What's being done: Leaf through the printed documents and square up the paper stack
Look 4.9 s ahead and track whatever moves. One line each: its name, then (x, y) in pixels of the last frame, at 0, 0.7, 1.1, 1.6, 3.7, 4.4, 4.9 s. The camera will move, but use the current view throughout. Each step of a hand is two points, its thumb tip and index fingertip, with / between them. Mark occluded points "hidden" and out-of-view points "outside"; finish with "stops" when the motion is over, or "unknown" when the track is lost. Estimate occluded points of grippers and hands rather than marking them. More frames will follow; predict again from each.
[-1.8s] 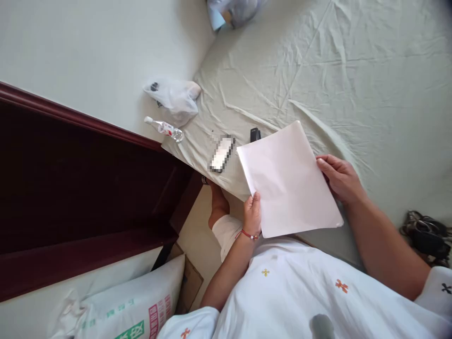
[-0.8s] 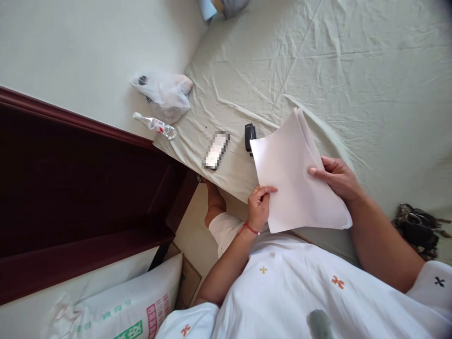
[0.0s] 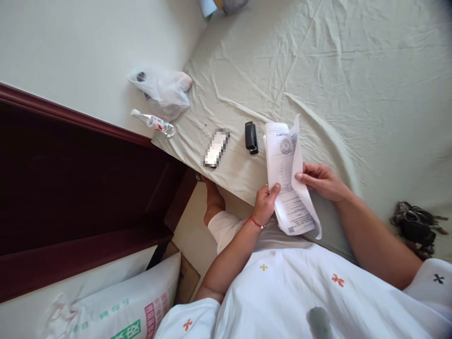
stack of white printed documents: (290, 179) (290, 178) (293, 166) (303, 170) (274, 170) (265, 164) (266, 165)
left hand: (279, 183)/(285, 187) (251, 189)/(255, 186) (256, 192)/(261, 187) (291, 181)/(294, 194) (247, 184)/(247, 187) (246, 182)/(253, 182) (236, 183)/(250, 178)
right hand: (295, 177)/(302, 183) (316, 164)/(321, 167) (333, 169)/(332, 165) (317, 164)/(320, 175) (301, 164)/(301, 155) (293, 173)/(284, 175) (275, 217)/(272, 179)

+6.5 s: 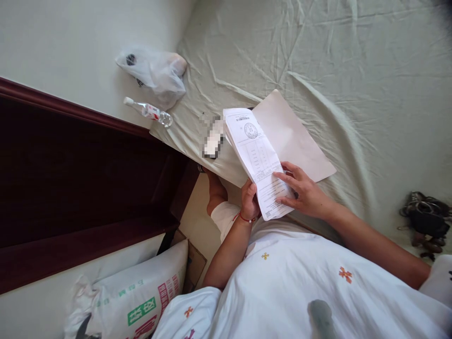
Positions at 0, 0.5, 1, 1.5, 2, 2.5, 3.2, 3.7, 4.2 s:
right hand: (277, 200)/(271, 175) (277, 199)/(270, 177) (278, 197)/(271, 176) (313, 168)/(305, 157) (334, 166)/(336, 166) (282, 212)/(274, 213) (295, 185)/(306, 203) (333, 180)/(340, 173) (291, 194)/(283, 194)

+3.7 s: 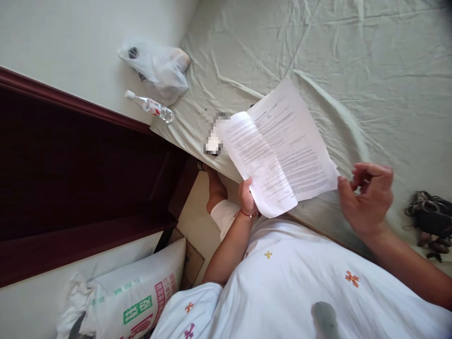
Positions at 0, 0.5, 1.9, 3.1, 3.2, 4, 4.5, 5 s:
stack of white printed documents: (278, 151) (276, 154) (279, 155) (271, 156) (271, 156) (269, 155) stops
right hand: (338, 178)/(346, 171) (295, 192)/(287, 191) (296, 192)/(309, 203) (307, 179)/(297, 180) (307, 179)/(297, 178) (316, 168)/(320, 151) (315, 169)/(316, 154) (314, 170)/(311, 162)

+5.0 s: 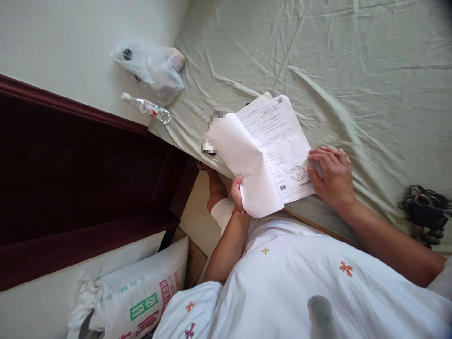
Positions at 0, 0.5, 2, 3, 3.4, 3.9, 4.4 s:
left hand: (242, 176)/(250, 166) (242, 175)/(249, 165) (242, 176)/(251, 166) (241, 176)/(250, 166) (235, 172)/(248, 162) (231, 172)/(245, 159) (242, 169)/(258, 171)

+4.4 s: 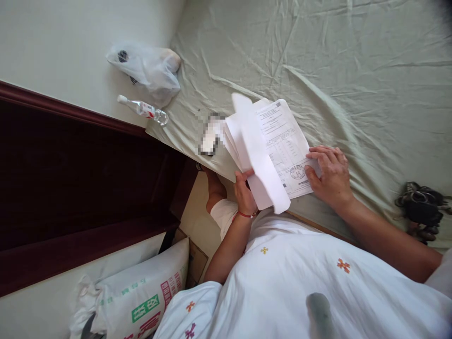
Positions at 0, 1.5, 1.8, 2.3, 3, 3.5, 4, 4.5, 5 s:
stack of white printed documents: (267, 153) (266, 144) (267, 144) (267, 144) (275, 154) (275, 152) (273, 149) (272, 150) (272, 162)
left hand: (240, 170)/(256, 171) (250, 173)/(229, 156) (251, 174)/(229, 157) (252, 175)/(231, 158) (255, 172)/(249, 166) (254, 172)/(249, 170) (252, 174)/(248, 172) (252, 174)/(248, 172) (247, 170)/(247, 166)
right hand: (307, 165)/(306, 158) (307, 162)/(308, 153) (310, 161)/(312, 155) (307, 161)/(310, 155) (311, 162)/(310, 167) (310, 160)/(315, 148) (311, 157)/(312, 153) (305, 160)/(308, 160) (301, 162)/(303, 170)

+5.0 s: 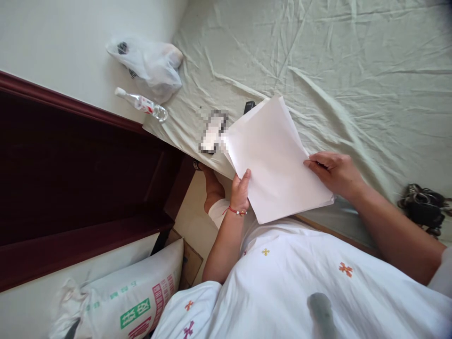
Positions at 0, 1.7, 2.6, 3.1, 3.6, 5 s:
stack of white printed documents: (275, 162) (263, 128) (291, 152) (300, 160) (292, 157) (294, 161)
right hand: (305, 162)/(307, 170) (299, 143)/(299, 137) (335, 166)/(336, 156) (266, 117)/(265, 122) (259, 117)/(262, 127) (262, 121)/(259, 121)

